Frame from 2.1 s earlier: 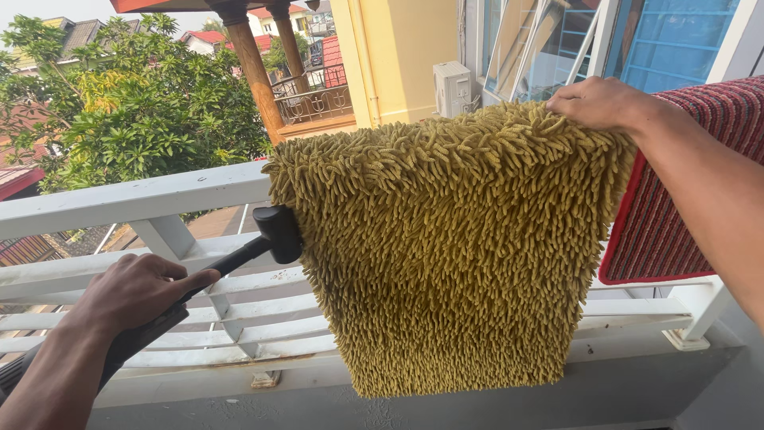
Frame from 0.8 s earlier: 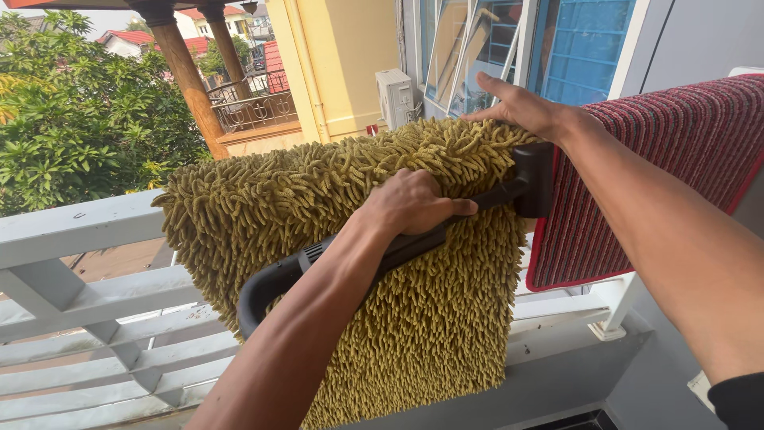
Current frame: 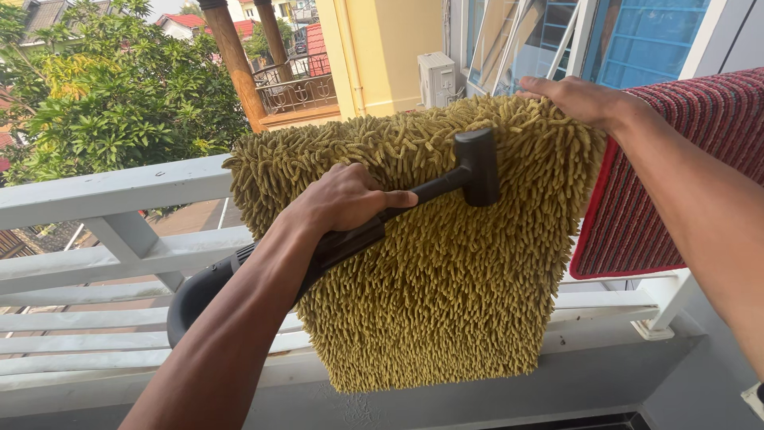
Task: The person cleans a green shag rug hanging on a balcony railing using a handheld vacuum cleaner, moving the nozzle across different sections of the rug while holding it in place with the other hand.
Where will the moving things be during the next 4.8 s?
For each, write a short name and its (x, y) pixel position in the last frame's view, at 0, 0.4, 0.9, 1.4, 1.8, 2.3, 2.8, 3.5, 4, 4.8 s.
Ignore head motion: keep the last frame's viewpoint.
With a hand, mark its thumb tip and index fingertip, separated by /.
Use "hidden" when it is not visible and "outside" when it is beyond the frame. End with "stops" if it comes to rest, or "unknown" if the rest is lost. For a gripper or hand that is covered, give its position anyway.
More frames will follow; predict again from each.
black handheld vacuum cleaner: (328, 245) (247, 261) (176, 279) (119, 297) (73, 306) (43, 309) (17, 322) (279, 240) (281, 225) (276, 233)
left hand: (412, 202)/(376, 222) (337, 215)/(305, 233) (273, 231)/(251, 237) (220, 242)/(194, 256) (182, 246)/(152, 260) (153, 248)/(124, 264) (114, 229)/(92, 261) (245, 155)/(250, 153) (258, 134)/(268, 140) (259, 145)/(269, 161)
right hand: (528, 82)/(524, 91) (516, 99)/(528, 99) (516, 105)/(525, 103) (516, 106)/(522, 105) (517, 108)/(523, 106) (517, 109)/(523, 106) (517, 108)/(520, 104) (541, 96)/(543, 76) (555, 80)/(593, 89) (248, 195)/(268, 165)

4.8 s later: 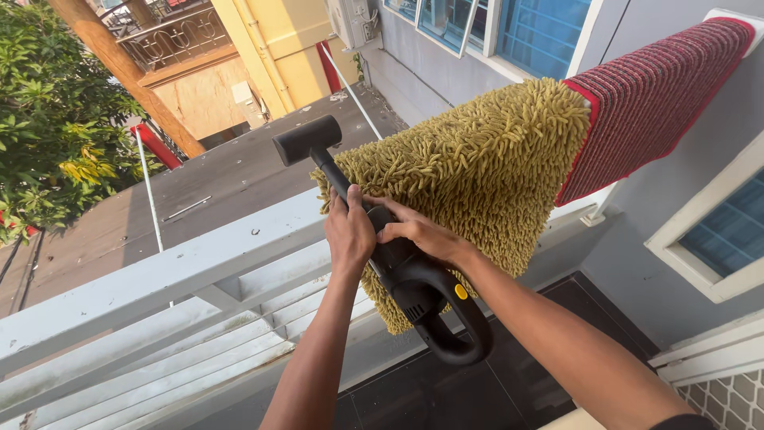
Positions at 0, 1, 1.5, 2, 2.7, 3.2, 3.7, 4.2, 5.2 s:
black handheld vacuum cleaner: (392, 248) (461, 229) (488, 161) (493, 136) (605, 43) (456, 140) (478, 141) (537, 94) (486, 125)
left hand: (350, 183)/(340, 187) (352, 209)/(343, 198) (358, 229)/(336, 179) (363, 235)/(337, 182) (358, 234)/(341, 182) (360, 232)/(340, 180) (360, 228)/(339, 186) (358, 234)/(336, 181) (348, 235)/(330, 188)
right hand: (385, 233)/(363, 198) (417, 233)/(415, 195) (451, 190)/(423, 168) (445, 170)/(426, 163) (560, 89)/(543, 98) (425, 171)/(415, 175) (448, 168)/(442, 172) (497, 132)/(493, 135) (452, 151)/(447, 154)

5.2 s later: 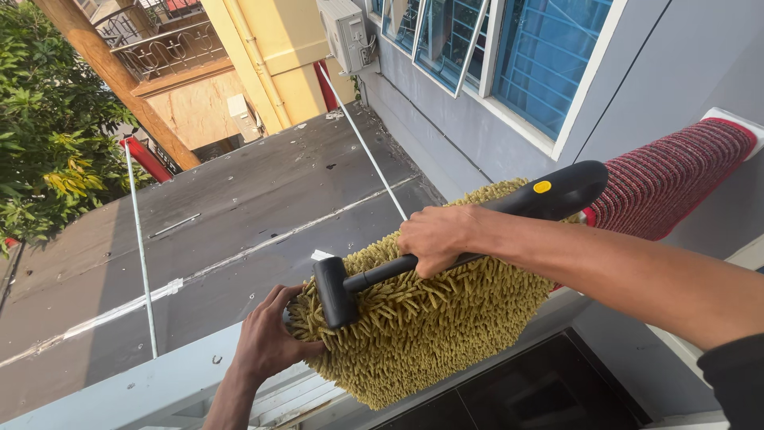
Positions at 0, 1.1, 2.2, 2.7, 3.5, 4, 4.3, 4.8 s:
black handheld vacuum cleaner: (475, 235) (632, 178) (532, 213) (645, 166) (598, 181) (499, 207) (552, 185) (588, 161)
left hand: (320, 351)/(304, 289) (320, 356)/(305, 295) (316, 362)/(301, 300) (322, 356)/(305, 298) (310, 358)/(293, 293) (305, 359)/(311, 289) (319, 346)/(304, 284) (325, 351)/(305, 282)
right hand: (437, 262)/(432, 260) (572, 219)/(573, 217) (491, 246)/(491, 244) (583, 207)/(586, 204) (539, 219)/(538, 217) (459, 246)/(462, 241) (504, 225)/(506, 219) (529, 206)/(527, 202)

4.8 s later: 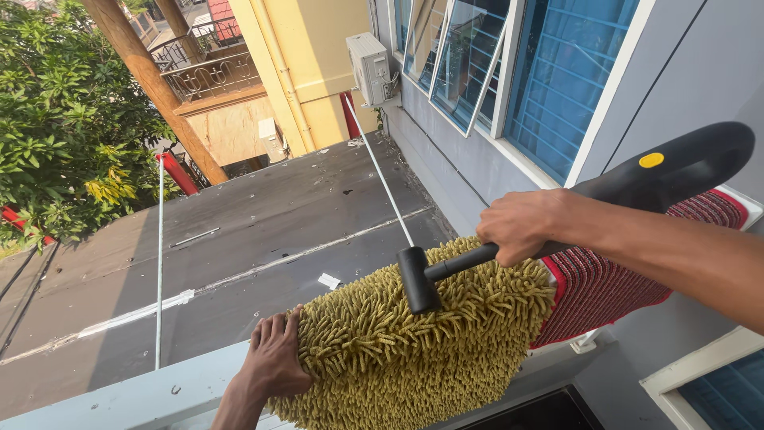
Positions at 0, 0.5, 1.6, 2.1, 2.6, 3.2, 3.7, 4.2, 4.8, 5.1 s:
black handheld vacuum cleaner: (575, 213) (483, 228) (583, 203) (550, 222) (609, 198) (588, 199) (565, 211) (659, 180) (546, 225) (617, 207)
left hand: (302, 379)/(293, 306) (333, 387)/(299, 301) (328, 367)/(308, 293) (372, 380)/(348, 293) (382, 354)/(338, 288) (395, 357)/(366, 285) (393, 354)/(362, 285) stops
right hand: (515, 253)/(515, 248) (439, 275)/(445, 273) (519, 244)/(522, 238) (507, 259)/(506, 260) (552, 239)/(554, 234) (529, 240)/(532, 235) (518, 250)/(520, 249) (602, 224)/(606, 219) (500, 263)/(499, 261) (561, 244)/(558, 242)

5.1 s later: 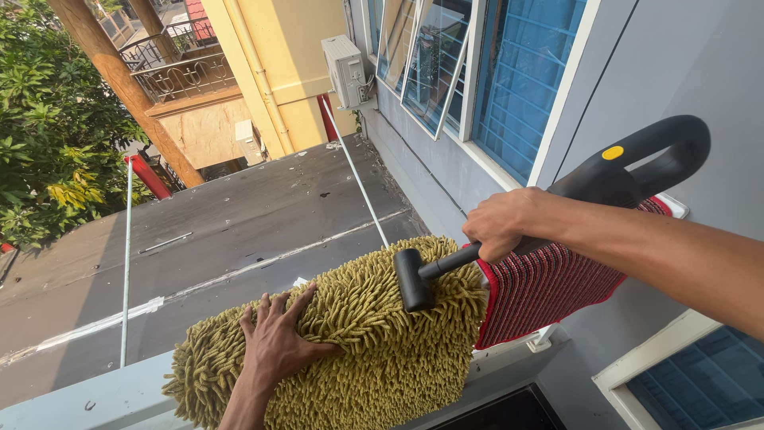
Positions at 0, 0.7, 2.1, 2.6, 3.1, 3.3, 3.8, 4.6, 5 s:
black handheld vacuum cleaner: (552, 213) (547, 188) (573, 194) (627, 187) (518, 284) (458, 302) (408, 308) (361, 320) (349, 322)
left hand: (341, 358)/(313, 287) (341, 358)/(312, 289) (338, 358)/(311, 292) (338, 356)/(310, 288) (356, 342)/(362, 299) (397, 316)/(363, 298) (432, 330)/(396, 320) (391, 349)/(406, 271) (381, 341)/(404, 280)
right hand: (501, 249)/(500, 247) (488, 227)/(488, 223) (527, 233)/(525, 231) (567, 226)/(570, 222) (461, 256)/(471, 261) (433, 245)/(443, 264) (406, 250)/(412, 270) (468, 284)/(471, 265) (469, 294)/(474, 258)

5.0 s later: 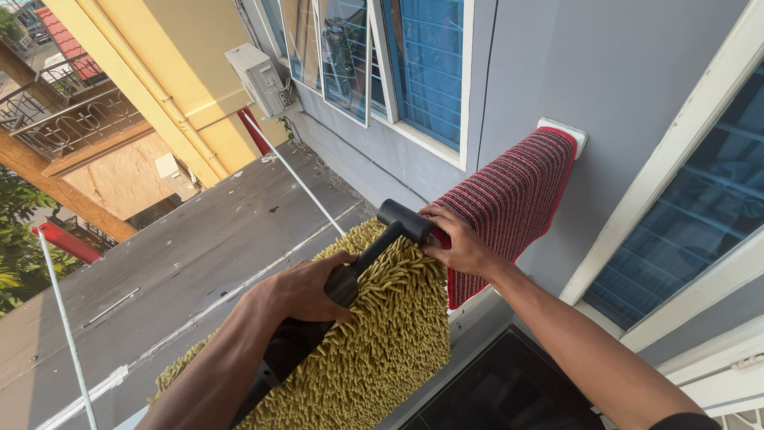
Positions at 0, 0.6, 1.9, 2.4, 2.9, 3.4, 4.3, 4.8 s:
black handheld vacuum cleaner: (313, 313) (257, 288) (280, 275) (152, 344) (287, 259) (292, 269) (230, 295) (232, 294)
left hand: (348, 320)/(357, 259) (293, 308)/(320, 269) (352, 266)/(333, 251) (253, 329)/(245, 308) (361, 248)/(341, 238) (362, 264)/(340, 253) (312, 269)/(302, 273) (314, 280)/(297, 279)
right hand: (422, 255)/(418, 222) (434, 262)/(411, 228) (432, 251)/(418, 221) (431, 250)/(418, 219) (437, 258)/(430, 198) (434, 250)/(417, 226) (441, 243)/(421, 229) (441, 244)/(423, 228)

